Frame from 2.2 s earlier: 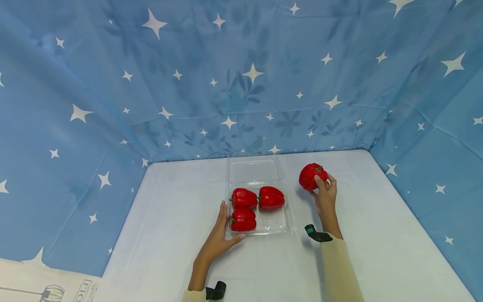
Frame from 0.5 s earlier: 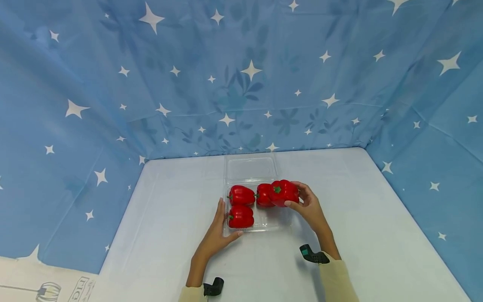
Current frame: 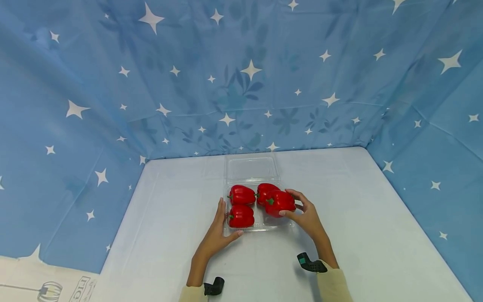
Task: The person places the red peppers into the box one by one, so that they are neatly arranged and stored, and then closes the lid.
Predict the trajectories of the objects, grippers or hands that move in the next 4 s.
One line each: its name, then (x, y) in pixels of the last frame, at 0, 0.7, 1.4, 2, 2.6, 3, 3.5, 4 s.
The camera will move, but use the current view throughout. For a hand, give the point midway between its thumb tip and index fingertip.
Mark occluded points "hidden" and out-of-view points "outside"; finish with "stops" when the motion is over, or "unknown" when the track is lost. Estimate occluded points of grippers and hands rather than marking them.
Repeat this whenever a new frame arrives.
red bell pepper: (280, 203) (274, 212) (272, 214) stops
right hand: (287, 202) (278, 211) (275, 214) (275, 213) (276, 213) (278, 211) (280, 205) (287, 191)

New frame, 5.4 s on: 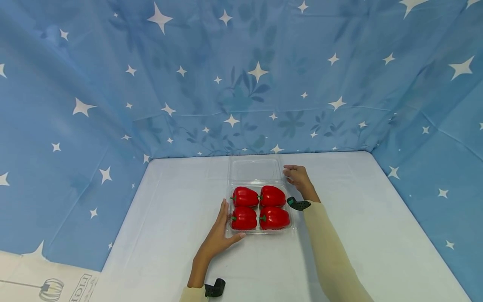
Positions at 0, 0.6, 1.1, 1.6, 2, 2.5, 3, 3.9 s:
clear plastic box's hinged lid: (255, 169) (257, 158) (258, 159) (259, 170) (259, 189) (260, 205) stops
right hand: (289, 170) (291, 164) (295, 163) (299, 175) (299, 189) (297, 200) (297, 205) (300, 227)

